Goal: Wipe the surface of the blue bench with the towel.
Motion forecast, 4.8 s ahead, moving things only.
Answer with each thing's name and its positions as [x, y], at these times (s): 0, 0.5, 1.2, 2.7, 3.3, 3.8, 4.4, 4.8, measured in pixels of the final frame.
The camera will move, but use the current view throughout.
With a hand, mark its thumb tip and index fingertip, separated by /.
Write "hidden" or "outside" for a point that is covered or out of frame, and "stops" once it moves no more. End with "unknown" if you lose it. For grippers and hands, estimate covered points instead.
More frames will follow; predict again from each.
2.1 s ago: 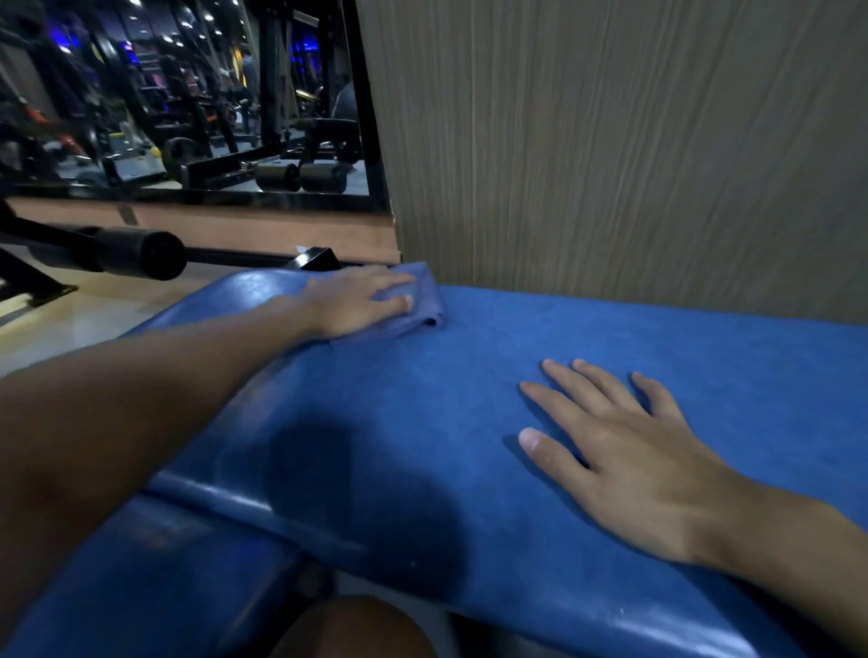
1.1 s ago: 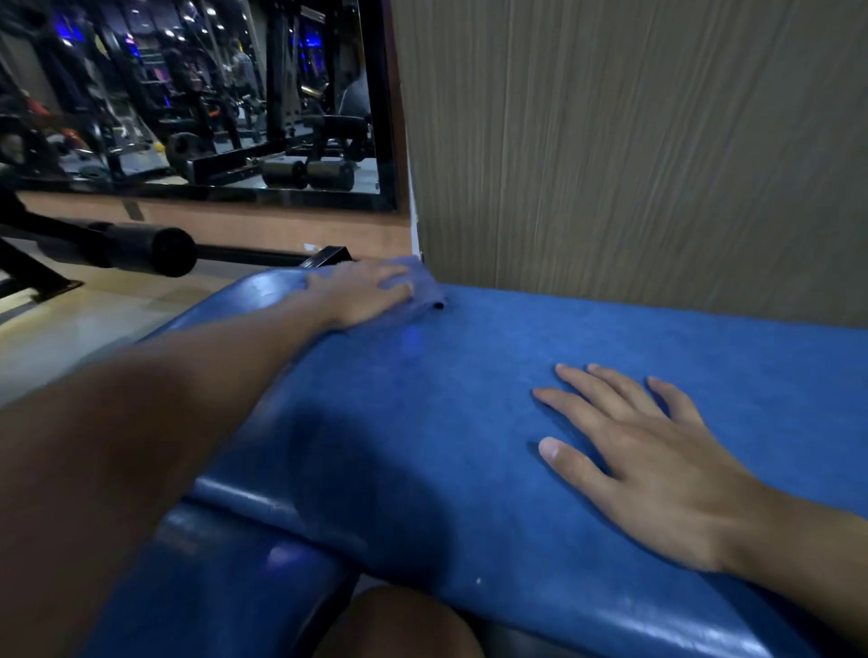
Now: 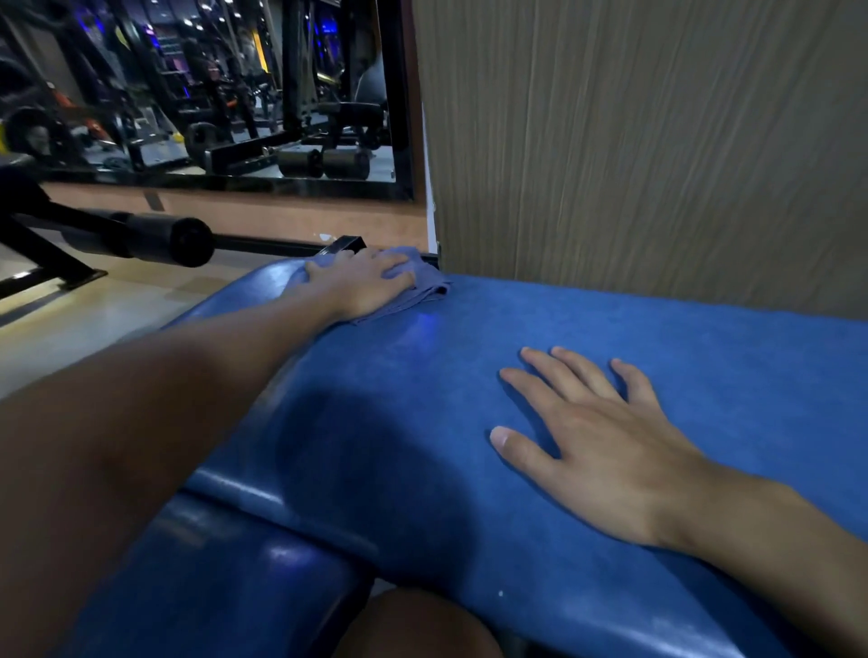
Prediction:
purple towel: [380, 282] [404, 457] [369, 339] [327, 331] [298, 365] [285, 297] [247, 405] [215, 333]
left hand: [409, 275]/[406, 263] [420, 479]/[465, 399] [405, 349]/[419, 312] [350, 330]/[369, 297] [328, 371]/[354, 330] [303, 288]/[304, 272] [270, 401]/[306, 354] [244, 319]/[240, 301]
right hand: [501, 426]/[498, 360] [493, 398]/[500, 348] [475, 410]/[479, 345] [393, 396]/[415, 340] [399, 396]/[416, 347] [365, 420]/[368, 356] [363, 422]/[369, 364] [366, 421]/[370, 364]

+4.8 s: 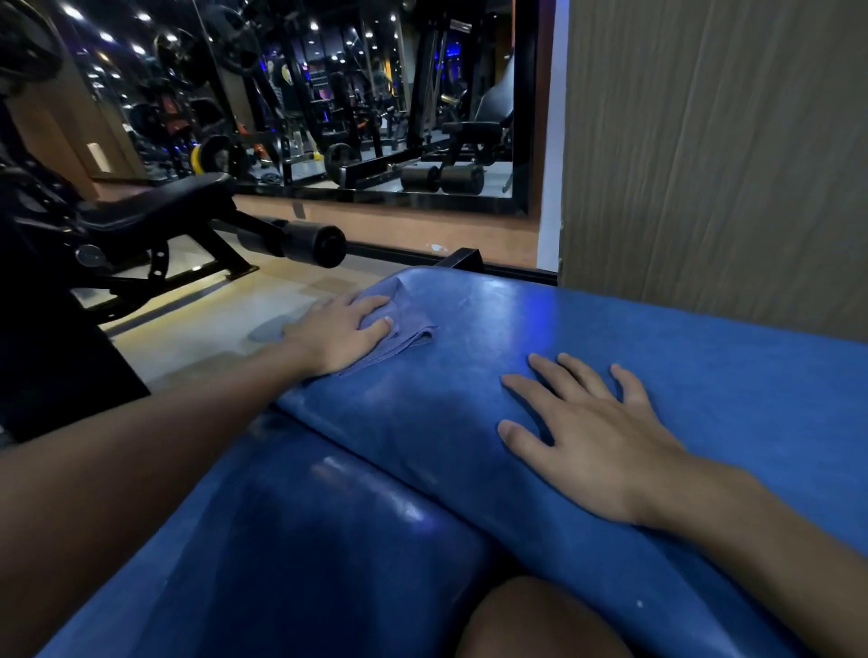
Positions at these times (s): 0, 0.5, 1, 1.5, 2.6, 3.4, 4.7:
purple towel: [366, 326] [342, 363] [370, 370] [485, 434] [677, 602] [664, 574] outside
left hand: [393, 316]/[386, 301] [387, 353]/[364, 332] [401, 355]/[378, 336] [537, 424]/[497, 393] [535, 577]/[523, 452] [529, 557]/[548, 456] outside
right hand: [506, 418]/[504, 368] [510, 419]/[509, 383] [549, 492]/[539, 420] [655, 489]/[629, 429] [552, 655]/[572, 547] [593, 637]/[584, 509] outside

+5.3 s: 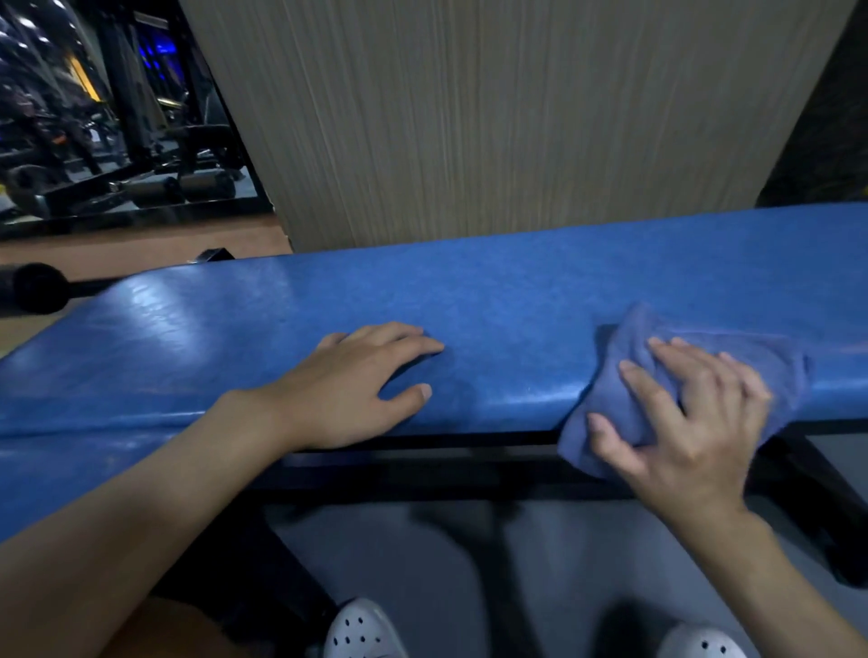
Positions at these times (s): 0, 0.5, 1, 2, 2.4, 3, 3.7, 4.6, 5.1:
purple towel: [678, 389] [720, 392] [746, 395] outside outside outside outside outside outside
left hand: [428, 383]/[439, 342] [474, 389]/[479, 346] [565, 381]/[570, 332] [725, 382]/[718, 327] [817, 384]/[803, 326] outside outside outside/[866, 214] [846, 207]/[800, 200]
right hand: [593, 390]/[627, 360] [637, 387]/[666, 358] [673, 388]/[691, 356] [840, 364]/[840, 346] outside outside outside outside outside

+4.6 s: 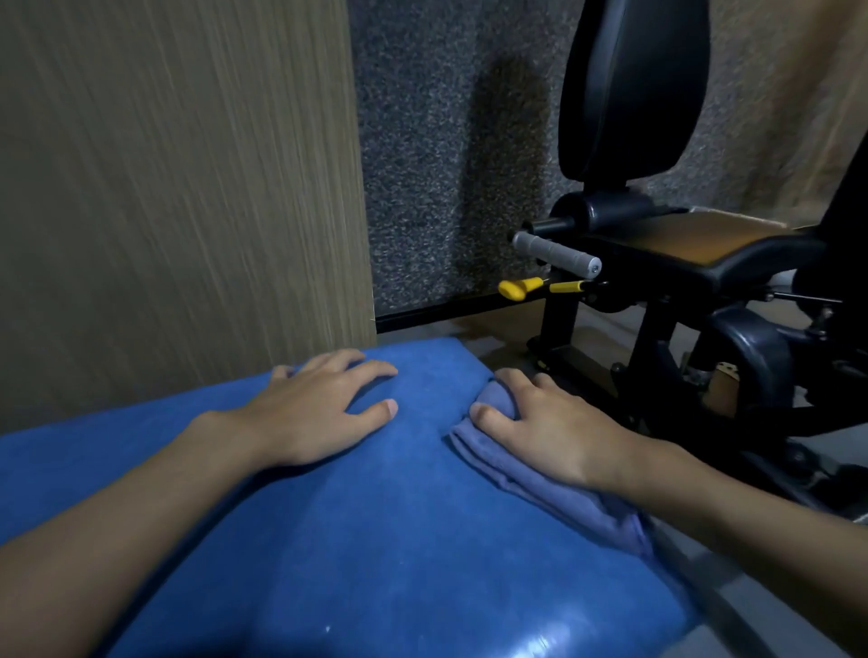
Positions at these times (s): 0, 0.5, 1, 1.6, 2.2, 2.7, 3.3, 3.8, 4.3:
purple towel: [542, 461] [468, 369] [369, 352] [319, 371] [332, 379] [298, 385] [173, 419] [97, 436] [116, 432]
left hand: [399, 402]/[400, 371] [344, 384]/[347, 353] [266, 396]/[262, 355] [223, 388]/[225, 357] [357, 364]/[357, 338] [339, 366]/[332, 344] [201, 399]/[218, 373] [121, 419]/[164, 389] [156, 412]/[175, 384]
right hand: [468, 403]/[482, 373] [401, 331]/[433, 317] [297, 372]/[336, 369] [258, 389]/[259, 363] [353, 405]/[389, 339] [350, 404]/[380, 348] [260, 432]/[298, 366] [158, 454]/[242, 381] [101, 481]/[207, 383]

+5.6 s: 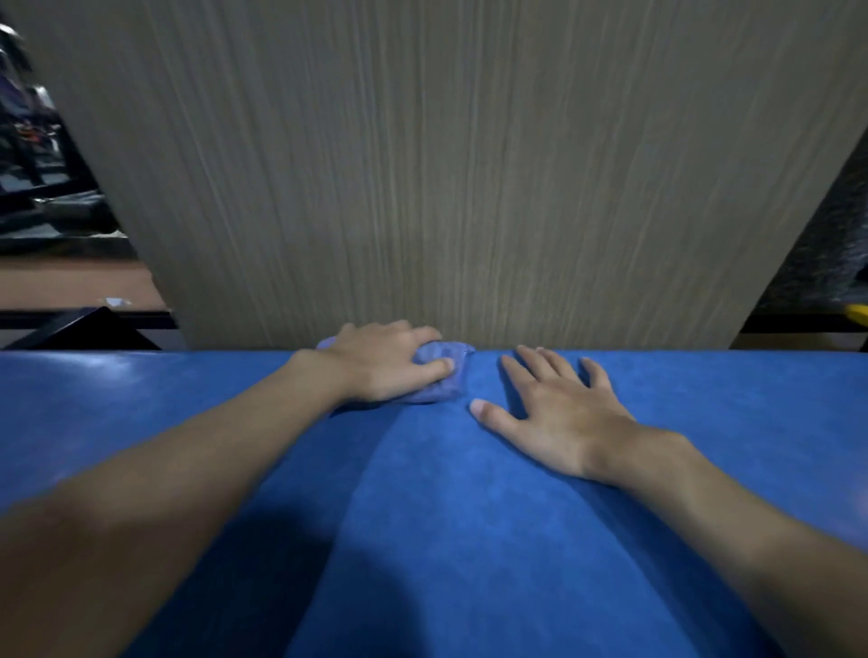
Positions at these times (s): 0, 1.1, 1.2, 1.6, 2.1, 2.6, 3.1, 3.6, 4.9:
purple towel: [410, 370] [231, 371] [181, 370] [158, 367] [8, 362] outside outside outside hidden
left hand: [453, 359]/[445, 345] [268, 359]/[279, 349] [215, 352]/[228, 347] [185, 347]/[199, 349] [41, 337]/[56, 344] outside outside outside unknown
right hand: [475, 402]/[500, 354] [224, 404]/[270, 361] [190, 412]/[243, 357] [150, 419]/[210, 365] outside/[51, 419] outside/[1, 415] outside outside unknown

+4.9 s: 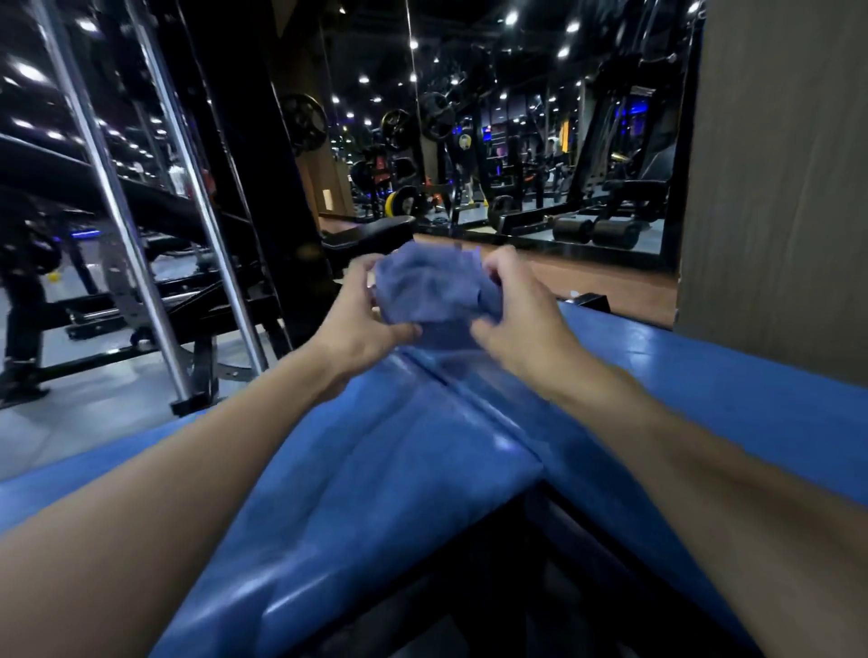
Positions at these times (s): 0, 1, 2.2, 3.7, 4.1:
purple towel: [434, 294] [462, 448] [425, 425] [390, 414] [375, 419]
left hand: [410, 335]/[398, 273] [334, 458]/[341, 420] [300, 466]/[310, 427] [256, 465]/[283, 431] [252, 463]/[274, 432]
right hand: [474, 315]/[478, 290] [398, 448]/[408, 410] [358, 429]/[380, 393] [340, 428]/[348, 395] [325, 431]/[322, 403]

